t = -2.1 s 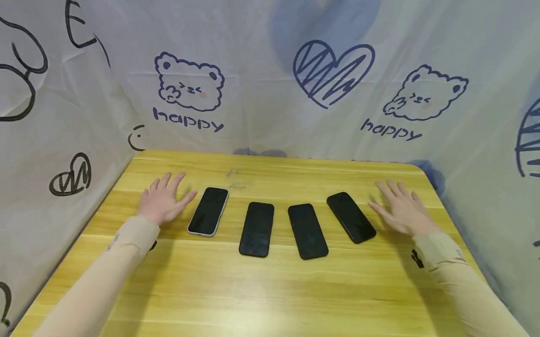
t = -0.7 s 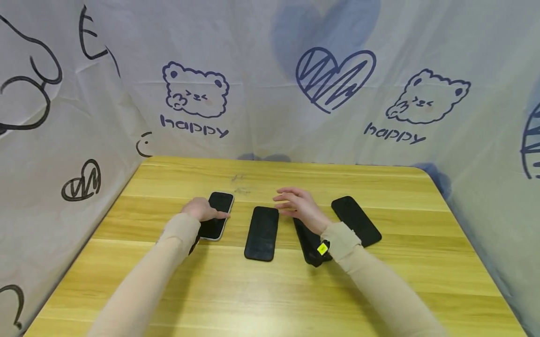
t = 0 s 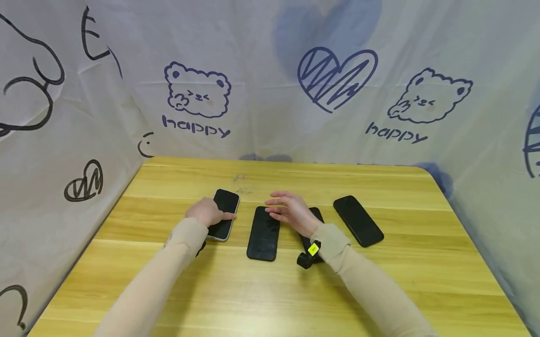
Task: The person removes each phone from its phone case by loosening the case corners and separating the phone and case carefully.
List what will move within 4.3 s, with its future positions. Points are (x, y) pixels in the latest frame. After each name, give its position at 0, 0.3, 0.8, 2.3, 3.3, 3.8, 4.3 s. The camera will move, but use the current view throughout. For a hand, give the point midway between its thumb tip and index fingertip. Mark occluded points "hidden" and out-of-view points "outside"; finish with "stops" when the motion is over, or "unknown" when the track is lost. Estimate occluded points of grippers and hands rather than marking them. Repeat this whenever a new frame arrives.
light blue phone case: (223, 215) (227, 212) (228, 213) (277, 205) (281, 212) stops
black smartphone: (224, 213) (228, 210) (229, 211) (278, 205) (281, 212) stops
left hand: (225, 212) (228, 207) (229, 207) (279, 203) (278, 215) stops
right hand: (272, 195) (276, 200) (280, 197) (290, 179) (290, 183) (293, 186) (295, 187)

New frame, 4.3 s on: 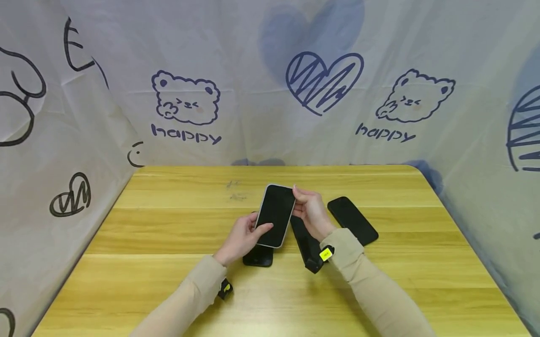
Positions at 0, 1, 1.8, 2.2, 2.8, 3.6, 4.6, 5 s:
light blue phone case: (274, 216) (273, 216) (274, 218) (274, 218) (276, 217) (280, 220) (263, 191) (261, 185)
black smartphone: (275, 216) (273, 216) (275, 217) (275, 218) (277, 217) (281, 219) (263, 190) (261, 184)
left hand: (271, 220) (268, 219) (269, 219) (271, 221) (273, 219) (280, 223) (265, 195) (264, 188)

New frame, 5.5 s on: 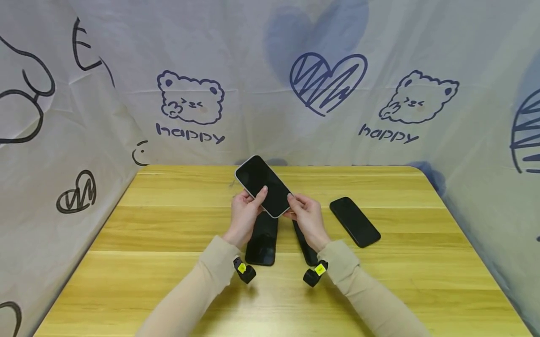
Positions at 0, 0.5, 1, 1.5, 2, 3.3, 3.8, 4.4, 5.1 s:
black smartphone: (264, 186) (262, 187) (263, 188) (265, 188) (266, 190) (265, 189) (264, 189) (266, 189) (275, 192)
right hand: (283, 194) (283, 195) (286, 196) (287, 199) (287, 197) (282, 199) (281, 199) (298, 175) (283, 183)

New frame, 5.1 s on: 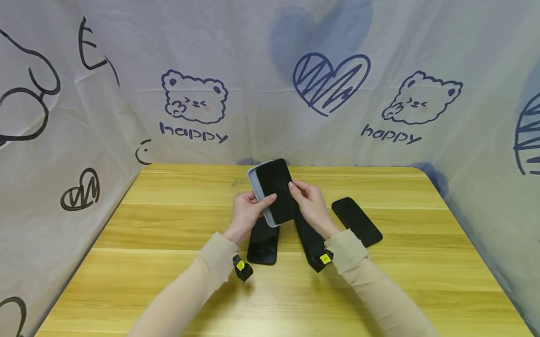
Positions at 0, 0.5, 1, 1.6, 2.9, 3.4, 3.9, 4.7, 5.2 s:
light blue phone case: (261, 193) (259, 192) (262, 193) (267, 193) (236, 202) (226, 219) (223, 228) (221, 231) (221, 232)
black smartphone: (278, 191) (278, 192) (278, 193) (285, 193) (306, 196) (301, 201) (298, 205) (301, 206) (314, 197)
left hand: (272, 193) (271, 193) (273, 193) (273, 194) (230, 196) (221, 210) (218, 220) (213, 224) (226, 214)
right hand: (285, 182) (281, 189) (281, 191) (288, 189) (309, 190) (305, 196) (305, 200) (307, 199) (317, 190)

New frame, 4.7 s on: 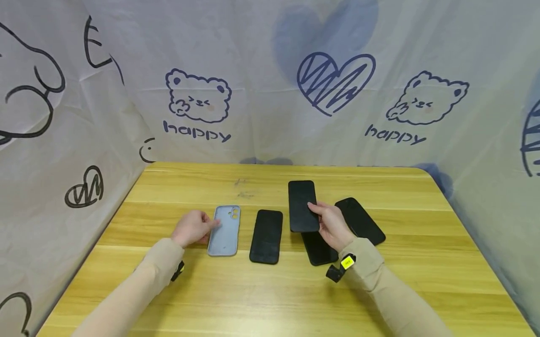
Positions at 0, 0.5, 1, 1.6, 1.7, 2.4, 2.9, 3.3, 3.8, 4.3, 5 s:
black smartphone: (304, 206) (317, 197) (322, 183) (352, 180) (362, 181) (381, 191) stops
left hand: (216, 223) (229, 213) (235, 217) (233, 233) (232, 233) (228, 236) (225, 236) (226, 232) (240, 218) (265, 221) (267, 227)
right hand: (309, 199) (320, 190) (324, 178) (353, 176) (362, 176) (385, 184) (387, 185) (386, 184) (382, 170) (350, 172) (306, 198)

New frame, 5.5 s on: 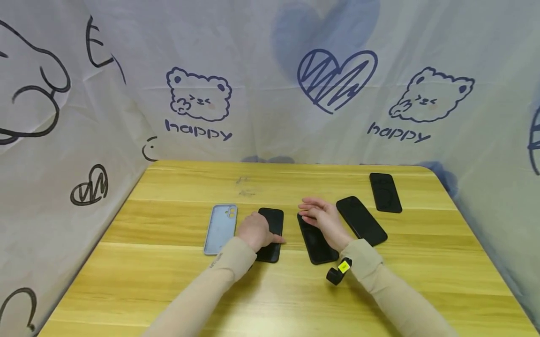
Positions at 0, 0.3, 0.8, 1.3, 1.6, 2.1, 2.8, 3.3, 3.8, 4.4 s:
smartphone in black case: (270, 235) (270, 234) (272, 233) (274, 235) (276, 225) (285, 218) (290, 217) (291, 214) stops
left hand: (268, 225) (269, 225) (271, 227) (273, 227) (278, 224) (287, 217) (289, 222) (287, 220) stops
right hand: (301, 202) (301, 205) (303, 204) (305, 203) (308, 198) (301, 186) (308, 193) stops

